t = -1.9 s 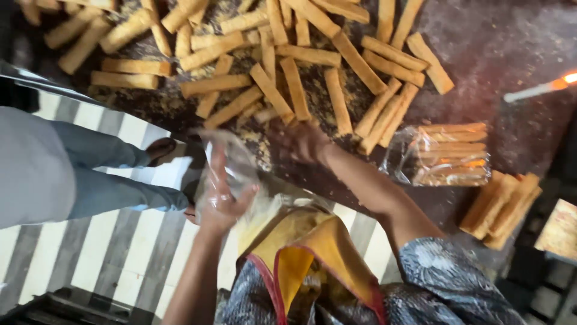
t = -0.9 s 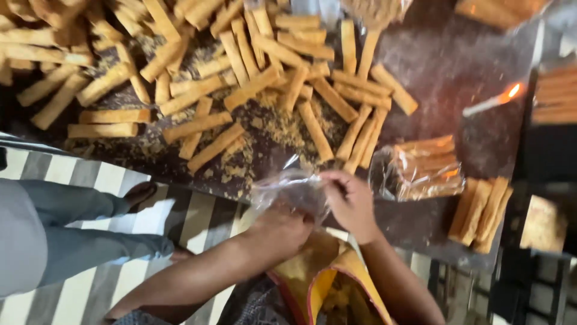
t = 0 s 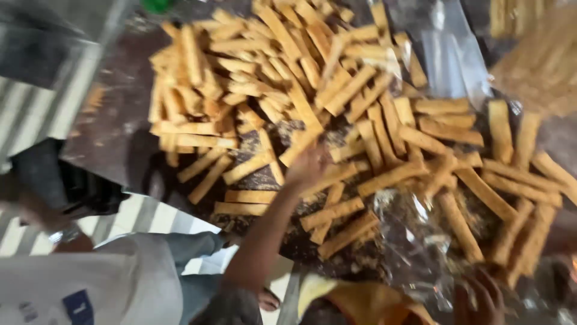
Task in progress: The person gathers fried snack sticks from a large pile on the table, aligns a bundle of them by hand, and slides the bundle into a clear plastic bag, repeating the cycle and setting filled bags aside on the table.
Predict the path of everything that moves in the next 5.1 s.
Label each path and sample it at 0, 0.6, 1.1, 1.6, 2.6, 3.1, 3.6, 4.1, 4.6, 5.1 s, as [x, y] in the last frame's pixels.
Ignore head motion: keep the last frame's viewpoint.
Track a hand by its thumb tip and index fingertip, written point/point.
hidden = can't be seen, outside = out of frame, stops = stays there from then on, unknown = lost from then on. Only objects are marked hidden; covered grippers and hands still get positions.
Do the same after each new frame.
clear plastic bag: [415, 239] [415, 239] [415, 239] [415, 239] [415, 239] [415, 239] [415, 239] [415, 239] [351, 225] [351, 231]
bundle of fried snack sticks: hidden hidden hidden [362, 144] [383, 179] [399, 189] [377, 210] [365, 267] [301, 306] [351, 312]
left hand: [326, 157]/[324, 148] [330, 99]/[325, 73] [331, 131]/[340, 95] [358, 184]/[368, 164] [327, 41]/[320, 15] [319, 59]/[319, 43] [349, 211]/[352, 194] [349, 266]/[332, 232] [300, 289]/[282, 261] [337, 290]/[334, 265]
right hand: [435, 273]/[442, 260] [403, 242]/[403, 234] [363, 186]/[364, 173] [365, 182]/[370, 165] [366, 229]/[391, 211] [373, 225]/[382, 212] [359, 212]/[361, 194] [339, 244]/[341, 227] [359, 261]/[364, 244] [366, 248]/[365, 244]

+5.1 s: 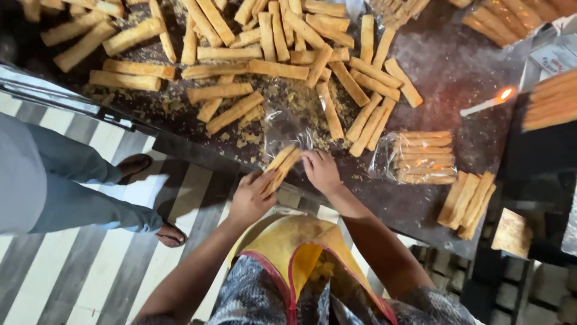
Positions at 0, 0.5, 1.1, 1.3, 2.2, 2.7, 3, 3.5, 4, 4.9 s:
clear plastic bag: [288, 135] [295, 136] [302, 121] [299, 136] [315, 155] [324, 155] [329, 161] [329, 161] [329, 161] [314, 148]
bundle of fried snack sticks: [280, 168] [299, 116] [292, 105] stops
bundle of fried snack sticks: hidden hidden hidden hidden hidden hidden outside [273, 60] [294, 135] [252, 171]
left hand: [274, 191]/[271, 167] [299, 136]/[286, 114] [283, 160]/[284, 148] [273, 168]/[276, 154] outside outside [293, 19]/outside [264, 110]/[266, 89] [277, 152]/[276, 133] [232, 196]/[214, 173]
right hand: [302, 158]/[302, 154] [294, 181]/[292, 177] [303, 139]/[307, 114] [300, 151]/[303, 122] [331, 162]/[338, 157] [316, 151]/[322, 144] [301, 98]/[305, 90] [297, 121]/[292, 115] [298, 140]/[293, 133] [276, 194]/[285, 180]

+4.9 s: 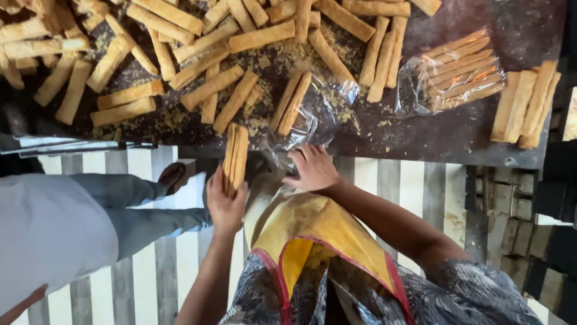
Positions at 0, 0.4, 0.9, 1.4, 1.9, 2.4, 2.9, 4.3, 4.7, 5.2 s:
clear plastic bag: [311, 108] [310, 115] [314, 115] [290, 123] [289, 119] [303, 128] [303, 128] [303, 128] [303, 128] [256, 132]
bundle of fried snack sticks: [235, 159] [303, 147] [335, 114] [313, 128] stops
bundle of fried snack sticks: hidden hidden hidden hidden [213, 107] [205, 110] [220, 92] [276, 132] [266, 143] [213, 195]
left hand: [246, 183]/[220, 166] [295, 175]/[284, 149] [317, 136]/[317, 123] [263, 167]/[264, 159] [200, 126]/[193, 105] [200, 130]/[190, 108] [207, 117]/[200, 97] [264, 166]/[253, 143] [257, 176]/[246, 149] [212, 222]/[193, 198]
right hand: [287, 169]/[291, 151] [300, 162]/[301, 158] [301, 144]/[303, 128] [292, 136]/[297, 110] [304, 143]/[306, 122] [267, 132]/[252, 125] [288, 138]/[292, 124] [279, 141]/[273, 129] [263, 157]/[256, 132] [280, 130]/[278, 118]

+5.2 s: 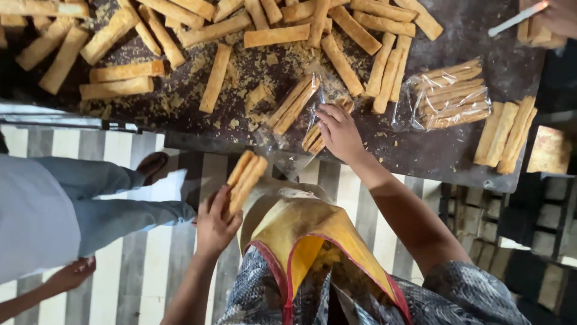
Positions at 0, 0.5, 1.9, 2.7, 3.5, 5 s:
clear plastic bag: [302, 122] [310, 122] [326, 122] [326, 123] [486, 121] [461, 91]
bundle of fried snack sticks: [295, 105] [295, 105] [311, 103] [308, 100] [475, 100] hidden
bundle of fried snack sticks: [325, 129] [325, 129] [331, 138] [331, 137] [486, 141] hidden
bundle of fried snack sticks: [244, 181] [304, 137] [312, 120] [311, 118] [474, 121] hidden
left hand: [240, 208]/[225, 182] [290, 168]/[284, 145] [271, 132]/[274, 129] [275, 122]/[278, 117] [443, 109]/[435, 113] [276, 96]/[280, 93]
right hand: [319, 124]/[317, 112] [318, 125]/[317, 108] [396, 204]/[409, 194] [405, 235]/[411, 229] [414, 258]/[415, 253] [316, 106]/[305, 106]

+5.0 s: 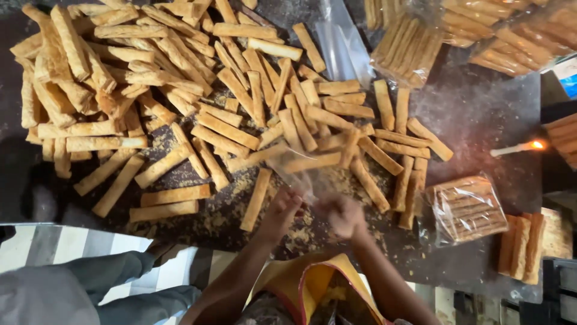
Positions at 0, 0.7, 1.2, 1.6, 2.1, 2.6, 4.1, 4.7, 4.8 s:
clear plastic bag: [302, 176] [325, 241] [332, 219] [332, 220] [353, 198] [330, 213] stops
fried snack stick: hidden hidden hidden hidden hidden hidden hidden [394, 124] [402, 146]
left hand: [298, 197]/[301, 193] [331, 247]/[327, 232] [321, 235]/[313, 214] [333, 255]/[336, 244] [352, 254]/[358, 233] [283, 183]/[283, 179] [253, 83]/[265, 70] [266, 172]/[250, 160] [273, 178]/[260, 164]
right hand: [332, 203]/[322, 202] [330, 230]/[332, 229] [331, 239]/[329, 226] [333, 252]/[322, 245] [373, 224]/[366, 217] [313, 161]/[315, 153] [331, 159]/[332, 154] [383, 132]/[392, 119] [393, 152]/[396, 141]

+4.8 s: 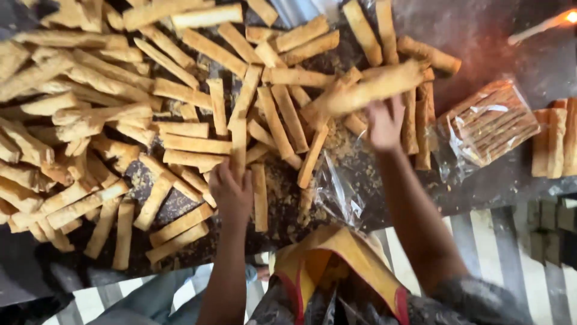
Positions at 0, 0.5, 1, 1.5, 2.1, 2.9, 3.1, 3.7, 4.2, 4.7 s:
clear plastic bag: [336, 190] [336, 190] [336, 190] [336, 190] [336, 190] [319, 181] [333, 176] [350, 169] [330, 188] [312, 193]
bundle of fried snack sticks: [238, 149] [264, 173] [244, 193] [290, 155] [315, 176] [277, 222] [311, 218] [331, 157] [317, 169] [299, 164]
left hand: [249, 169]/[229, 158] [272, 197]/[259, 178] [254, 215]/[246, 197] [290, 181]/[275, 164] [315, 199]/[305, 185] [285, 248]/[263, 235] [309, 241]/[298, 223] [336, 180]/[321, 164] [320, 193]/[308, 180] [307, 189]/[294, 175]
right hand: [365, 99]/[367, 83] [310, 134]/[304, 120] [303, 41]/[294, 13] [312, 158]/[305, 142] [322, 195]/[317, 179] [321, 211]/[331, 192] [338, 195]/[340, 191] [345, 210]/[345, 207] [330, 229]/[328, 229] [321, 228]/[319, 223]

